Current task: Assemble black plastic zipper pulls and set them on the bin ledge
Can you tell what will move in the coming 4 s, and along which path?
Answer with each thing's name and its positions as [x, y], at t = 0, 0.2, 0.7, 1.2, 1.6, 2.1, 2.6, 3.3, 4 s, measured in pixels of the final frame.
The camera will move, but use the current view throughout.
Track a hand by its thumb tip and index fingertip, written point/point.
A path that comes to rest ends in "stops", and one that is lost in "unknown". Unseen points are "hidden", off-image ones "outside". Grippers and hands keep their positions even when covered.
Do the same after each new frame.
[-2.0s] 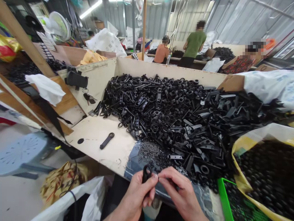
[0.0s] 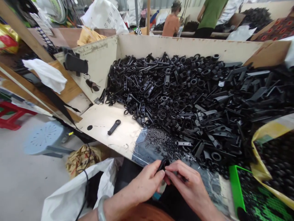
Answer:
black plastic ring-headed pull: [162, 166] [159, 165] [158, 160] [157, 159] [157, 159] [157, 159] [151, 154] [157, 156] [152, 154]
thin metal pick tool: [168, 175] [165, 173] [165, 168] [165, 163] [161, 163] [160, 164] [168, 171] [198, 152] [170, 164]
left hand: [167, 172]/[169, 174] [163, 167]/[164, 171] [163, 160]/[162, 165] [163, 159]/[162, 163] [162, 160]/[162, 163] [163, 159]/[161, 165] [158, 157]/[154, 155] [158, 149]/[159, 147] [162, 152]/[157, 144]
right hand: [169, 171]/[166, 175] [168, 170]/[161, 169] [180, 169]/[179, 168] [175, 171]/[164, 164] [173, 171]/[162, 165] [176, 177]/[163, 163] [178, 178]/[170, 173] [189, 152]/[186, 151] [174, 166]/[169, 156]

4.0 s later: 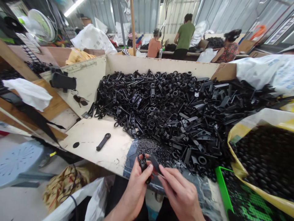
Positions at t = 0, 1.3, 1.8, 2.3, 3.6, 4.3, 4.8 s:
black plastic ring-headed pull: [144, 167] [151, 171] [152, 174] [155, 169] [96, 141] stops
black plastic ring-headed pull: hidden hidden hidden hidden hidden [138, 169] [150, 170]
thin metal pick tool: [161, 176] hidden [161, 161] [168, 161] [137, 132] [141, 166] hidden
flat black plastic cover: [155, 164] [151, 175] [148, 180] [150, 174] [94, 143] stops
left hand: [153, 164]/[148, 156] [153, 174]/[146, 153] [155, 181]/[154, 163] [149, 178]/[157, 178] [99, 146]/[100, 146] [132, 146]/[141, 159] [154, 175]/[155, 174]
right hand: [165, 178]/[159, 167] [159, 178]/[159, 174] [152, 171]/[153, 175] [156, 168]/[156, 170] [136, 139]/[134, 137] [149, 182]/[149, 186] [173, 141]/[170, 141]

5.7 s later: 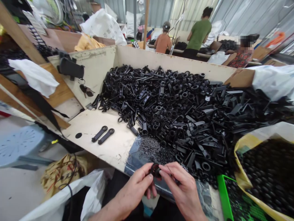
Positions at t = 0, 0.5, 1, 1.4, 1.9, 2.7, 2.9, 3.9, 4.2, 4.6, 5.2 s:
black plastic ring-headed pull: [153, 171] [152, 178] [154, 192] [152, 180] [151, 180] [135, 158] [137, 158] [133, 160] [135, 165] [131, 163] [134, 162]
thin metal pick tool: hidden [170, 179] [170, 183] [169, 175] hidden hidden hidden [148, 153] [152, 155] [156, 158] [155, 158]
left hand: [159, 173]/[163, 173] [160, 183]/[161, 174] [159, 196]/[164, 193] [152, 187]/[153, 170] [159, 187]/[148, 174] [137, 160]/[137, 161] [137, 159]/[137, 159] [136, 159]/[137, 162] [138, 164]/[138, 167] [138, 162]/[134, 171] [143, 162]/[143, 167]
right hand: [163, 171]/[159, 173] [162, 176]/[157, 175] [159, 193]/[157, 186] [159, 177]/[154, 168] [155, 177]/[150, 171] [161, 167]/[158, 168] [157, 163]/[154, 165] [145, 158]/[143, 165] [145, 164]/[143, 170] [157, 160]/[154, 160] [156, 160]/[153, 164]

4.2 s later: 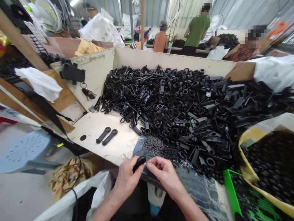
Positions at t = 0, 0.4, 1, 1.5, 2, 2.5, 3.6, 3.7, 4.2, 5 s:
black plastic ring-headed pull: [139, 163] [136, 162] [139, 160] [148, 166] [150, 167] [158, 171] [160, 174] [160, 173] [157, 174] [157, 172]
thin metal pick tool: [155, 153] [160, 155] [159, 155] [165, 158] [172, 162] [182, 179] hidden hidden [169, 183] [160, 179]
left hand: [142, 162]/[143, 165] [142, 160]/[139, 169] [147, 159]/[147, 165] [156, 166]/[153, 173] [161, 168]/[157, 175] [169, 172]/[157, 177] [165, 190]/[167, 181] [164, 188]/[167, 181] [161, 177]/[161, 183] [161, 175]/[160, 181]
right hand: [149, 162]/[148, 168] [161, 157]/[158, 158] [160, 158]/[158, 162] [159, 165]/[158, 171] [162, 168]/[160, 172] [171, 174]/[168, 173] [167, 177]/[164, 176] [167, 176]/[165, 179] [163, 180]/[159, 184] [170, 187]/[166, 192]

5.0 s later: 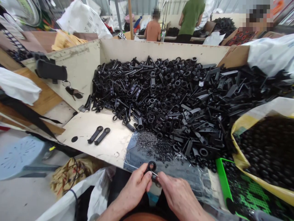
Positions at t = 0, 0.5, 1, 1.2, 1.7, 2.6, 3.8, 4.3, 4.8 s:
black plastic ring-headed pull: [150, 168] [150, 166] [140, 162] [139, 157] [147, 164] [141, 159] [147, 173] [148, 171] [148, 176]
thin metal pick tool: [155, 174] [154, 173] [183, 153] [196, 144] [206, 147] [163, 166] hidden [160, 159] [160, 158]
flat black plastic cover: hidden hidden hidden [193, 151] [189, 153] [150, 164] [144, 178] [141, 178] [140, 183]
left hand: [154, 170]/[154, 176] [155, 169]/[154, 174] [146, 167]/[143, 160] [144, 157]/[143, 154] [151, 161]/[153, 154] [146, 156]/[148, 152] [151, 179]/[155, 167] [149, 173]/[149, 185] [151, 176]/[157, 170]
right hand: [164, 181]/[160, 186] [163, 182]/[158, 181] [171, 179]/[171, 189] [196, 150]/[192, 151] [190, 145]/[191, 150] [157, 171]/[156, 164] [144, 173]/[143, 170] [148, 168]/[148, 169] [147, 172]/[145, 171]

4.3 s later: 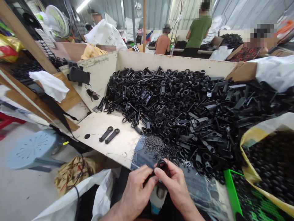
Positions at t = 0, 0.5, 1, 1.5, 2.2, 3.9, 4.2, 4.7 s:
black plastic ring-headed pull: [158, 169] [158, 173] [160, 171] [163, 169] [158, 158] [102, 132] stops
thin metal pick tool: [168, 161] [168, 160] [170, 156] [173, 156] hidden hidden [172, 124] [172, 157]
flat black plastic cover: [151, 176] [151, 179] [154, 176] [158, 174] [154, 162] [101, 133] stops
left hand: [157, 173]/[156, 185] [159, 176]/[165, 172] [162, 174]/[164, 185] [160, 177]/[163, 181] [154, 164]/[156, 160] unknown
right hand: [156, 168]/[155, 170] [156, 171]/[153, 172] [160, 171]/[154, 166] [162, 166]/[156, 165] [153, 156]/[150, 157] [178, 140]/[174, 139] [177, 129]/[175, 130] [171, 154]/[169, 155]

